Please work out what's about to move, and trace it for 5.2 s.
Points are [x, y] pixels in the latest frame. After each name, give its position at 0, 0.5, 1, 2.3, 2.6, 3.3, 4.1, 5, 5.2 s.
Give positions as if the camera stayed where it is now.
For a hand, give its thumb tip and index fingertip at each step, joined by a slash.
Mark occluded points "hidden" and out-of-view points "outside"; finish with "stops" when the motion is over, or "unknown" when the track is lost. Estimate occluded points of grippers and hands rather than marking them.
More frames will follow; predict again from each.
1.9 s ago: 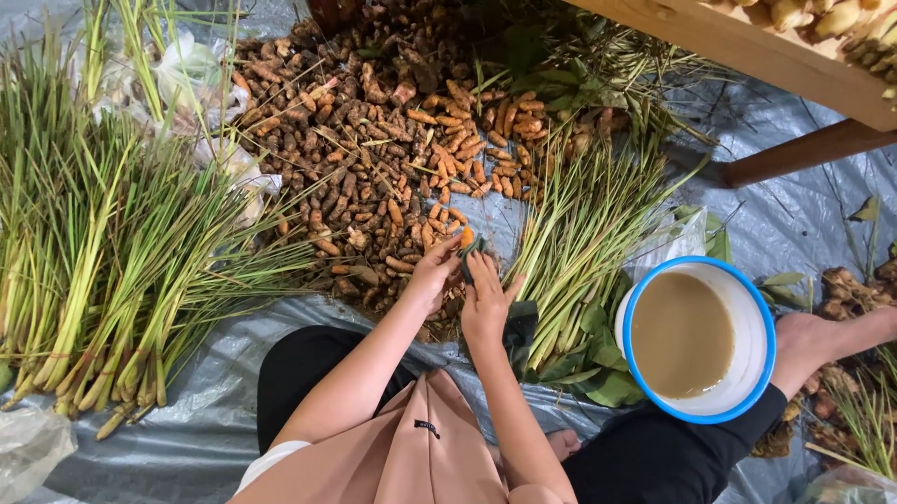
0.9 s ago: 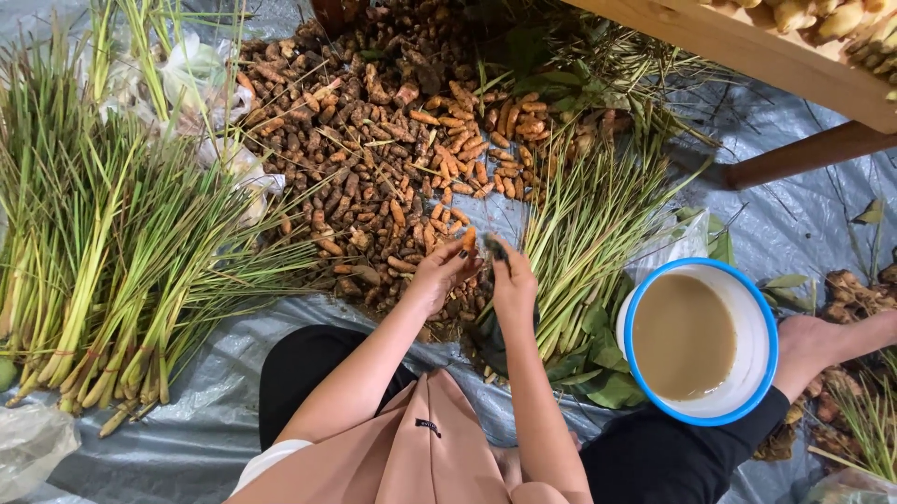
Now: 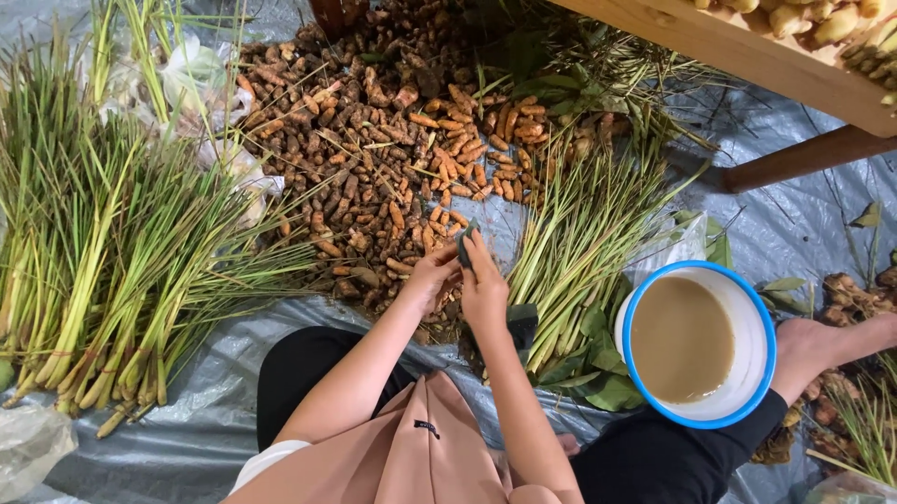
dark green scouring pad: [467, 245] [461, 268] [486, 272] hidden outside [524, 143] [474, 262] [467, 264] [507, 255]
left hand: [465, 259]/[465, 244] [459, 251]/[462, 239] [462, 251]/[460, 241] [454, 243]/[456, 234] [452, 237]/[455, 230] [451, 239]/[451, 234] [455, 237]/[459, 232] [458, 239]/[462, 227] [460, 244]/[473, 232]
right hand: [469, 265]/[466, 237] [470, 291]/[457, 263] [475, 267]/[478, 259] unknown

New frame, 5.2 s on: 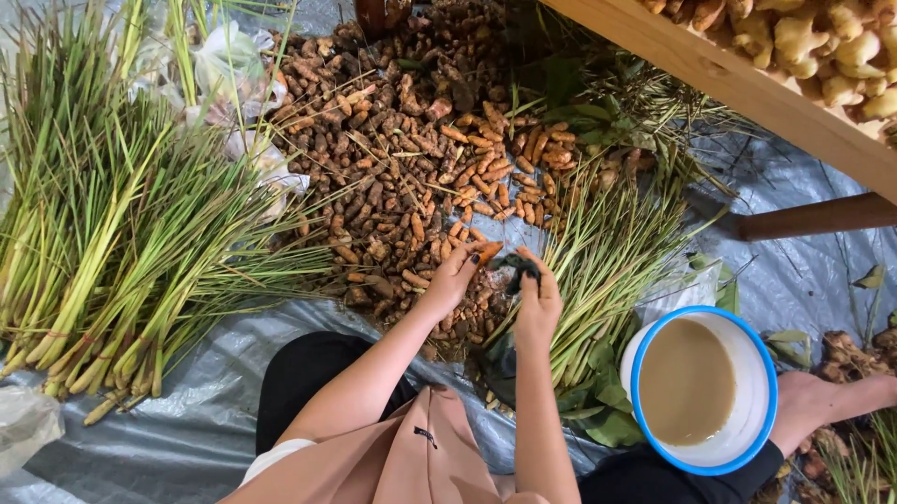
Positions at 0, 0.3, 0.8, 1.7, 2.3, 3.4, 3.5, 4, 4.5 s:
dark green scouring pad: [523, 272] [489, 259] [494, 251] [514, 255] [494, 262] [501, 264] [498, 265] [518, 264] [531, 269]
orange turmeric root: [486, 252] [475, 261] [484, 272] [496, 263] [481, 270] [486, 265] [485, 267] [495, 267] [506, 270]
left hand: [474, 254]/[487, 243] [475, 269]/[485, 258] [473, 282]/[491, 267] [481, 273]/[492, 260] [479, 272]/[480, 265] [482, 266]/[486, 274] [483, 269]/[486, 277] [478, 263]/[485, 279] [484, 267]/[495, 272]
right hand: [526, 274]/[521, 254] [492, 267]/[486, 243] [492, 254]/[492, 256] [511, 251]/[508, 261] [497, 263]/[496, 262] [503, 269]/[501, 260] [504, 267]/[503, 259] [520, 261]/[514, 261] [537, 251]/[524, 256]

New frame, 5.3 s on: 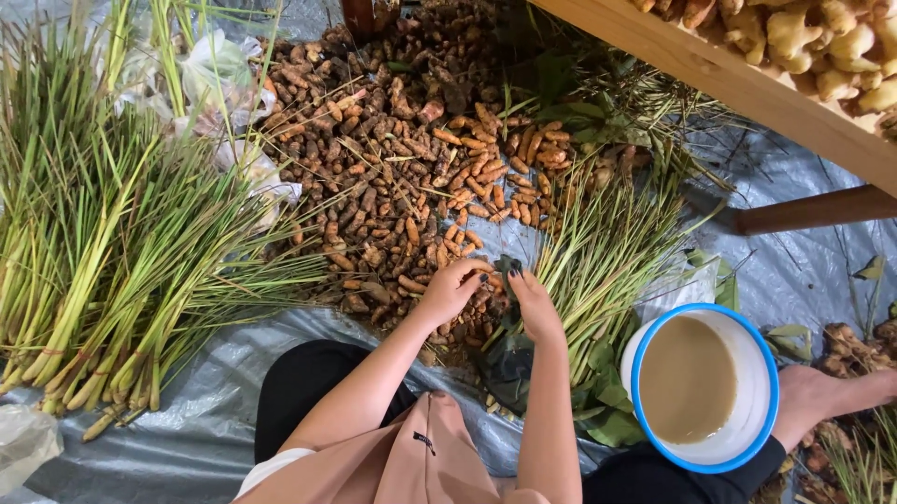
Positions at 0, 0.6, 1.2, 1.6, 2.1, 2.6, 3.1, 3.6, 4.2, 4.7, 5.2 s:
dark green scouring pad: [509, 270] [513, 275] [530, 276] [489, 290] [501, 285] [483, 307] [527, 296] [495, 294] [488, 298] [535, 303] [506, 290]
orange turmeric root: [492, 279] [485, 270] [479, 274] [472, 284] [483, 305] [464, 300] [490, 308] [475, 304] [471, 304] [479, 295] [476, 305]
left hand: [479, 273]/[491, 267] [483, 272]/[491, 267] [483, 282]/[486, 256] [480, 301]/[483, 269] [480, 321]/[481, 302] [467, 303]/[468, 301] [472, 308]/[474, 301] [469, 308]/[471, 300] [468, 312]/[473, 305] [462, 293]/[462, 288] [476, 313]/[478, 299]
right hand: [500, 262]/[514, 267] [510, 277]/[502, 281] [531, 281]/[532, 269] [492, 296]/[508, 266] [512, 287]/[508, 283] [479, 313]/[486, 296] [519, 292]/[515, 301] [490, 300]/[497, 289] [480, 304]/[488, 296] [530, 300]/[528, 289] [499, 291]/[504, 277]

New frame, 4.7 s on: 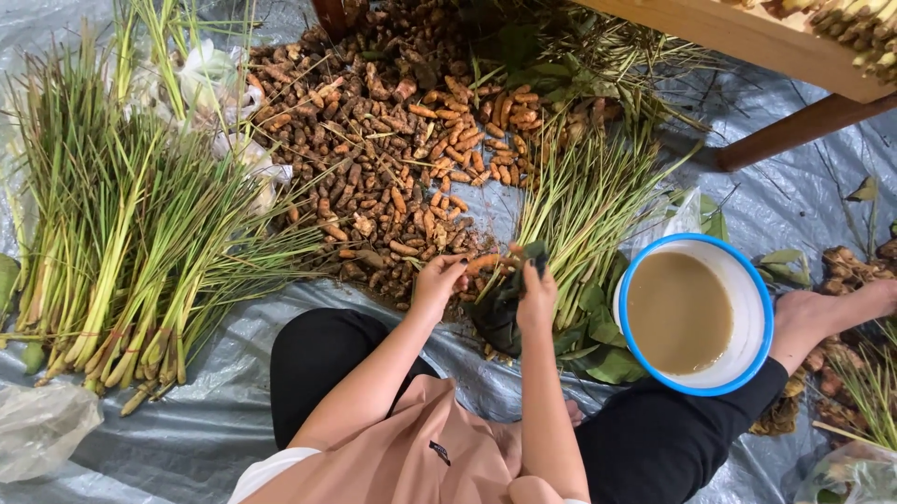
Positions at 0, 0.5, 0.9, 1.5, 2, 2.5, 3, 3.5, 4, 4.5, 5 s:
dark green scouring pad: [534, 260] [506, 254] [500, 255] [511, 249] [525, 246] [503, 254] [503, 251] [521, 252] [511, 251] [505, 267] [498, 271]
left hand: [465, 262]/[466, 260] [480, 278]/[481, 266] [474, 266]/[473, 264] [478, 263]/[481, 276] [482, 269]/[483, 278] [482, 269]/[478, 281] [479, 262]/[481, 272] [482, 271]/[484, 275] [483, 279]/[485, 281] [482, 260]/[477, 251] [482, 267]/[477, 257]
right hand: [529, 259]/[526, 248] [500, 256]/[503, 241] [493, 262]/[507, 233] [505, 243]/[502, 238] [524, 237]/[505, 236] [494, 254]/[498, 246] [488, 256]/[500, 237] [522, 250]/[517, 256] [509, 249]/[505, 259] [522, 264]/[509, 255] [505, 265]/[503, 260]

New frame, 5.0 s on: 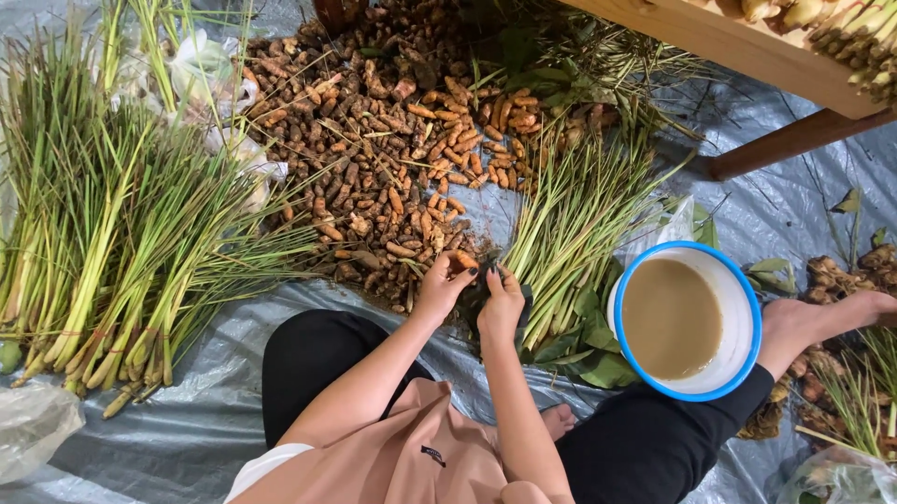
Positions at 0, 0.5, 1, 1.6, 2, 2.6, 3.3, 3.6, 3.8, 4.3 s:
dark green scouring pad: [489, 274] [488, 267] [499, 259] [505, 268] [499, 279] [497, 266] [495, 281] [492, 285] [498, 283] [512, 274]
orange turmeric root: [462, 260] [470, 263] [477, 267] [474, 262] [475, 263] [480, 279] [471, 255] [467, 259] [470, 256] [477, 254]
left hand: [475, 271]/[470, 261] [472, 274]/[476, 258] [479, 279]/[485, 270] [476, 274]/[479, 263] [475, 277]/[477, 258] [482, 285]/[487, 268] [479, 267]/[475, 258] [477, 262]/[474, 264] [477, 259]/[472, 261] [479, 253]/[474, 251]
right hand: [496, 269]/[494, 263] [486, 274]/[490, 269] [500, 260]/[498, 267] [501, 272]/[505, 256] [487, 274]/[489, 269] [492, 264]/[494, 253] [483, 276]/[484, 269] [483, 282]/[491, 277] [485, 275]/[495, 284] [498, 262]/[498, 264]

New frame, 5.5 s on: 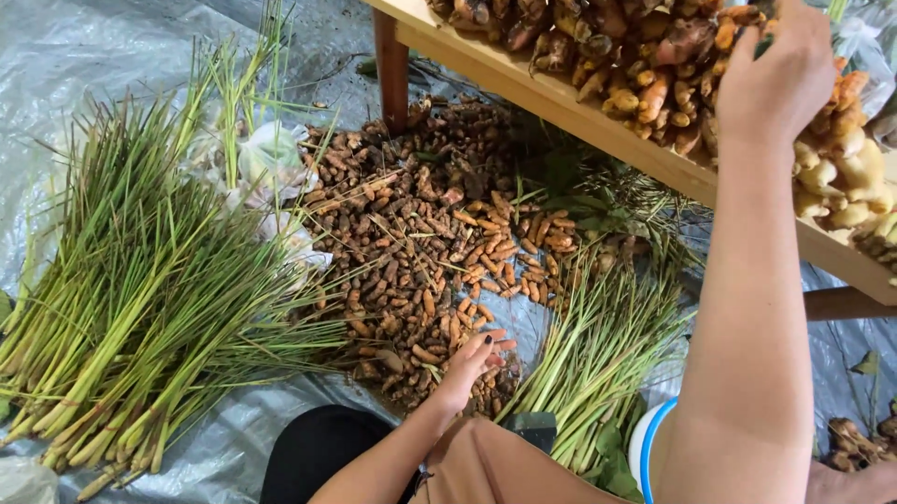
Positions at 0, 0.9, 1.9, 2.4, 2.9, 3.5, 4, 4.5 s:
dark green scouring pad: [764, 45] [545, 479] [569, 446] [535, 432] [576, 452] [583, 442] [572, 430] [583, 429]
lemongrass stalk: hidden hidden hidden hidden hidden hidden [629, 325] [689, 336]
left hand: [490, 342]/[503, 334] [480, 387]/[481, 374] [493, 417]/[497, 401] [525, 447]/[523, 431] [506, 390]/[511, 380] [522, 367]/[518, 374] [547, 401]/[548, 387] [591, 419]/[589, 407]
right hand: [766, 21]/outside [552, 461]/[547, 447] [579, 444]/[578, 438] [536, 435]/[537, 426] [598, 432]/[595, 428] [597, 440]/[605, 428] [583, 430]/[587, 413] [601, 433]/[603, 437]

